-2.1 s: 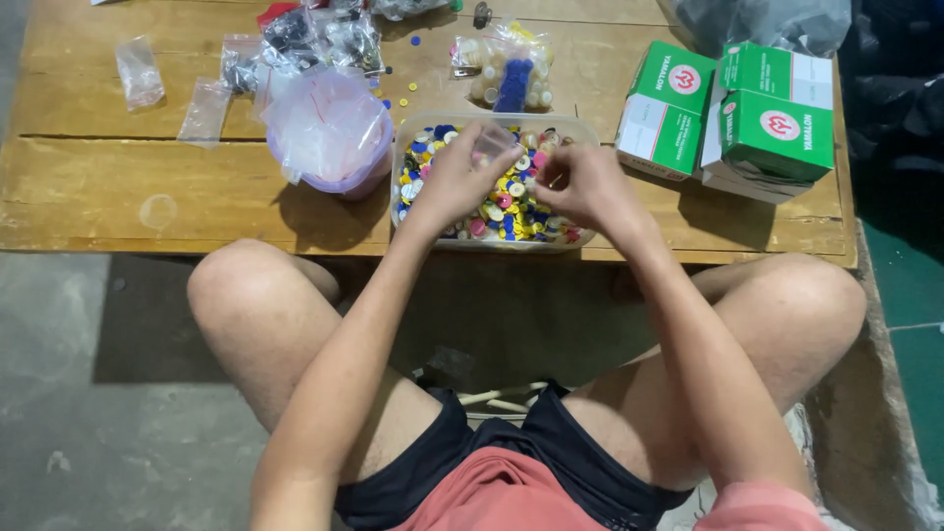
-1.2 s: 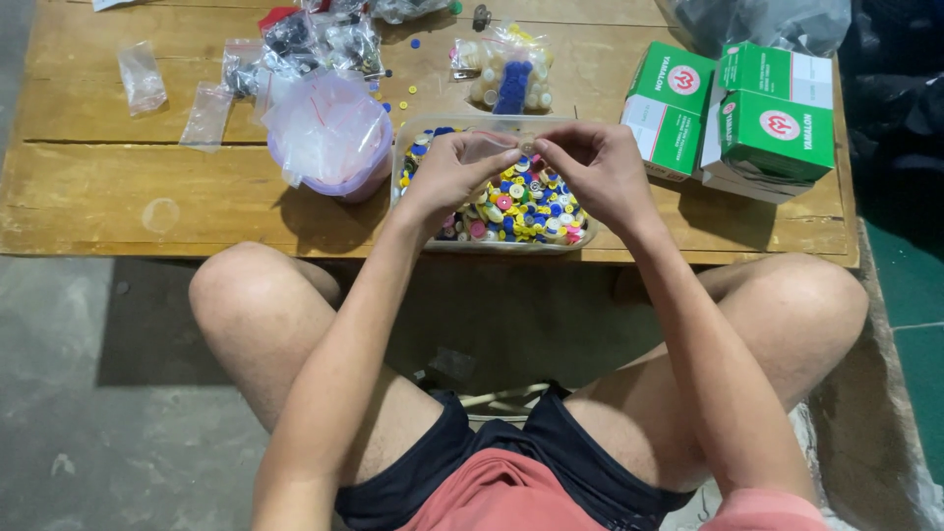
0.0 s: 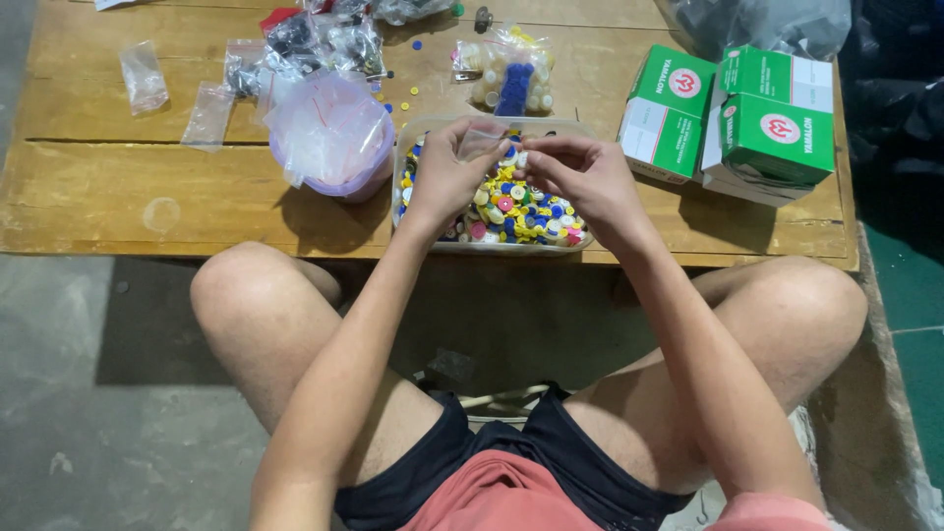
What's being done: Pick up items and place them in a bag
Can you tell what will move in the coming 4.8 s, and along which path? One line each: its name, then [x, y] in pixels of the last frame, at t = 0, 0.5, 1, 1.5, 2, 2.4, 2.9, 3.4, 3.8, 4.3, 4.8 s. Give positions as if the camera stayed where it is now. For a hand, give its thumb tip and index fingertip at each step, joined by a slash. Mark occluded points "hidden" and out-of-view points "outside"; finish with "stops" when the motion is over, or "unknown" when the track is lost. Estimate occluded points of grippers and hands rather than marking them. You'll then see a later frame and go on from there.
small clear zip bag: [481, 142] [505, 154] [501, 164] [482, 162] [481, 166] [518, 155] [515, 154] [471, 135] [463, 128] [462, 154] [485, 156]
left hand: [509, 139]/[507, 121] [533, 160]/[532, 151] [534, 180]/[527, 145] [494, 106]/[508, 143] [493, 118]/[498, 118] [545, 172]/[531, 130] [545, 159]/[537, 136] [505, 141]/[485, 120] [503, 131]/[468, 104] [489, 159]/[461, 156] [503, 157]/[484, 141]
right hand: [524, 162]/[521, 142] [547, 138]/[538, 116] [526, 160]/[512, 139] [550, 206]/[546, 194] [545, 167]/[540, 154] [565, 132]/[557, 118] [548, 138]/[537, 125] [548, 174]/[550, 155] [542, 174]/[547, 179] [540, 188]/[540, 176] [524, 188]/[519, 175]

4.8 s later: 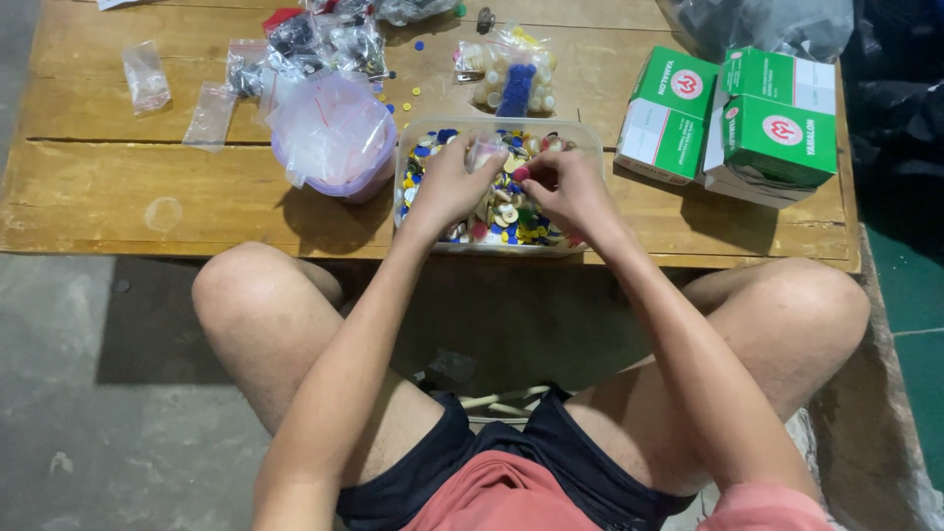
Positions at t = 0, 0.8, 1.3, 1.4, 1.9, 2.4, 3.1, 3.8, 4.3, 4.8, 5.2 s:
small clear zip bag: [485, 153] [471, 133] [478, 151] [480, 150] [470, 130] [460, 118] [463, 118] [467, 122] [476, 129] [508, 159] [490, 138]
left hand: [504, 155]/[484, 139] [489, 119]/[470, 108] [500, 155]/[486, 151] [502, 153]/[486, 153] [500, 122]/[477, 118] [473, 108]/[475, 123] [473, 103]/[479, 120] [478, 106]/[482, 123] [497, 120]/[485, 113] [530, 185]/[519, 137] [518, 129]/[504, 121]
right hand: [525, 186]/[519, 173] [537, 172]/[530, 153] [526, 185]/[519, 160] [526, 183]/[521, 163] [518, 210]/[508, 196] [522, 198]/[522, 173] [511, 207]/[518, 194] [504, 210]/[491, 200] [512, 171]/[508, 158] [528, 144]/[522, 125] [534, 139]/[529, 124]

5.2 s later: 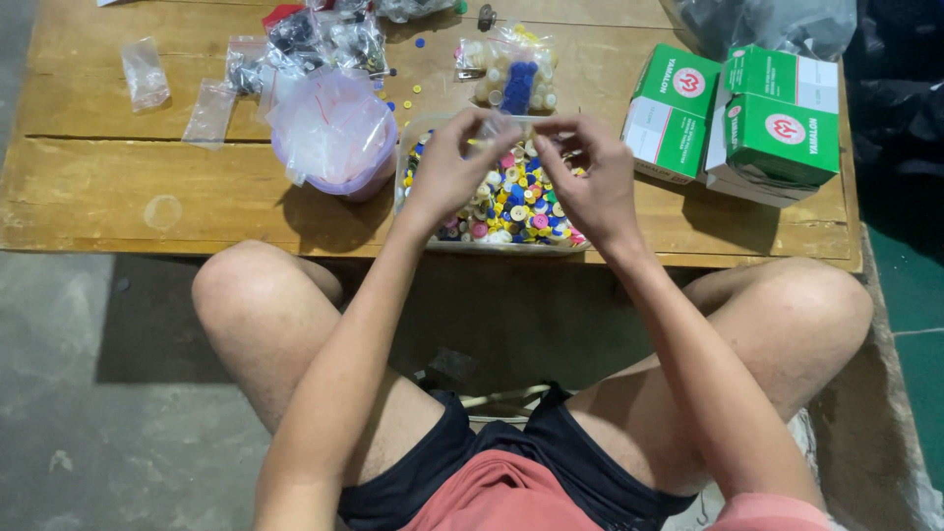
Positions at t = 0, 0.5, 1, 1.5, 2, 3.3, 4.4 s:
small clear zip bag: [494, 136] [460, 128] [461, 135] [464, 129] [504, 136] [443, 113] [468, 155]
left hand: [522, 127]/[508, 119] [460, 79]/[487, 107] [450, 83]/[487, 107] [458, 85]/[484, 104] [532, 140]/[505, 108] [422, 78]/[458, 95] [485, 172]/[465, 149]
right hand: [538, 138]/[534, 123] [479, 215]/[486, 214] [481, 194]/[484, 198] [470, 208]/[469, 210] [553, 127]/[549, 111] [490, 205]/[479, 188] [514, 204]/[509, 196]

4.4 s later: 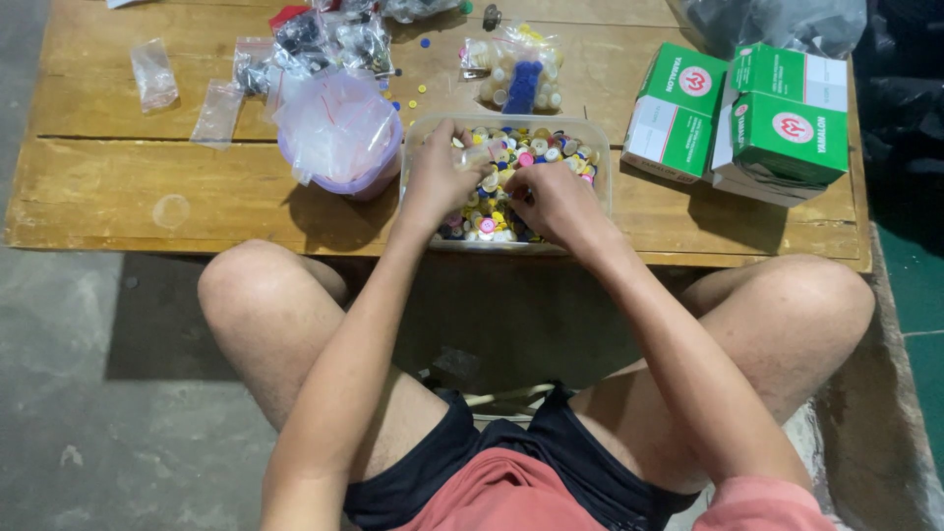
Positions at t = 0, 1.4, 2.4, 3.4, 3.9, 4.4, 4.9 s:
small clear zip bag: [470, 153] [477, 141] [508, 140] [485, 123] [463, 127] [464, 114] [458, 123]
left hand: [487, 170]/[467, 148] [507, 148]/[483, 114] [536, 160]/[518, 116] [531, 131]/[515, 126] [449, 83]/[477, 76] [447, 83]/[479, 78] [478, 121]/[454, 119]
right hand: [516, 202]/[511, 195] [511, 163]/[515, 148] [538, 126]/[536, 104] [548, 127]/[541, 126] [509, 191]/[519, 190] [487, 201]/[492, 199] [496, 197]/[492, 185]

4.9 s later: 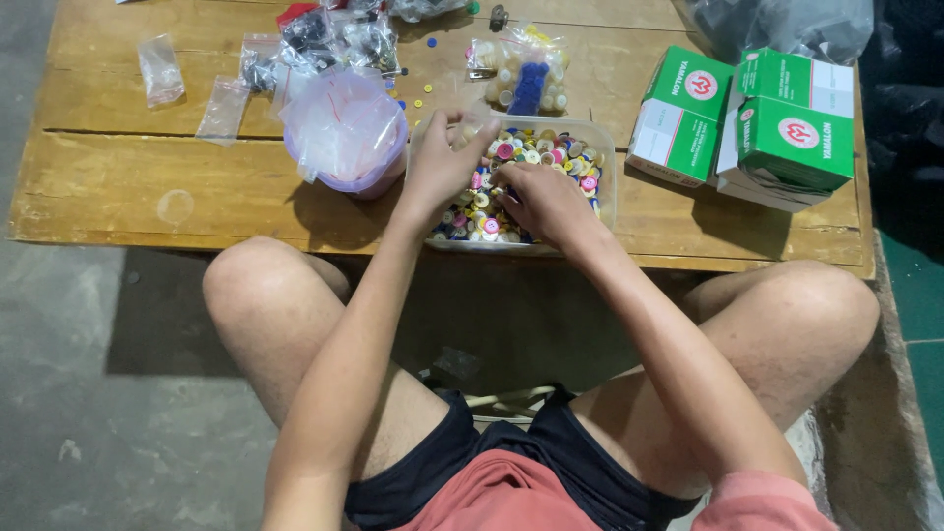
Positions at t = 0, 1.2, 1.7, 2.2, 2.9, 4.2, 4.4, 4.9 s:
small clear zip bag: [468, 124] [456, 153] [462, 132] [476, 126] [513, 144] [482, 142] [484, 134] [500, 136]
left hand: [487, 122]/[464, 119] [473, 187]/[454, 155] [489, 147]/[477, 132] [522, 144]/[506, 134] [546, 146]/[546, 145] [519, 128]/[502, 111] [497, 96]/[497, 89] [506, 115]/[498, 84]
right hand: [504, 198]/[499, 186] [493, 200]/[491, 189] [520, 160]/[512, 143] [510, 151]/[523, 131] [552, 117]/[550, 108] [538, 146]/[536, 136] [519, 176]/[516, 152] [493, 186]/[495, 152]

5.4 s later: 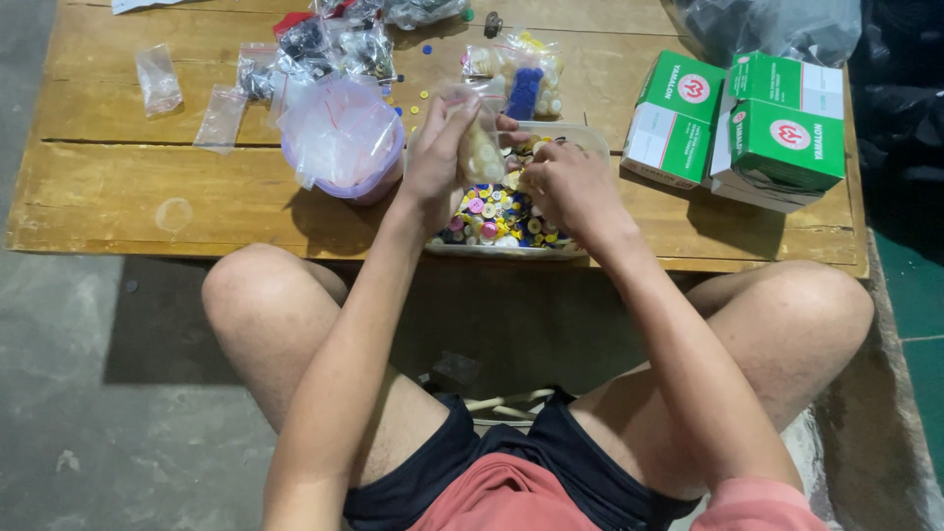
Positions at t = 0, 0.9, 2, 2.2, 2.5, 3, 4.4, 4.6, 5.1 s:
small clear zip bag: [479, 139] [477, 130] [483, 126] [481, 126] [474, 124] [476, 126] [507, 165] [508, 159] [514, 155]
left hand: [476, 103]/[477, 100] [467, 88]/[503, 82] [482, 97]/[496, 85] [489, 101]/[491, 90] [466, 87]/[495, 102] [470, 92]/[499, 95] [527, 128]/[541, 136] [529, 125]/[543, 131] [531, 141]/[548, 132]
right hand: [522, 185]/[525, 185] [552, 171]/[529, 152] [523, 186]/[528, 164] [506, 205]/[505, 197] [525, 181]/[522, 167] [515, 178]/[515, 176] [522, 155]/[519, 142] [530, 144]/[529, 126] [537, 143]/[526, 146]

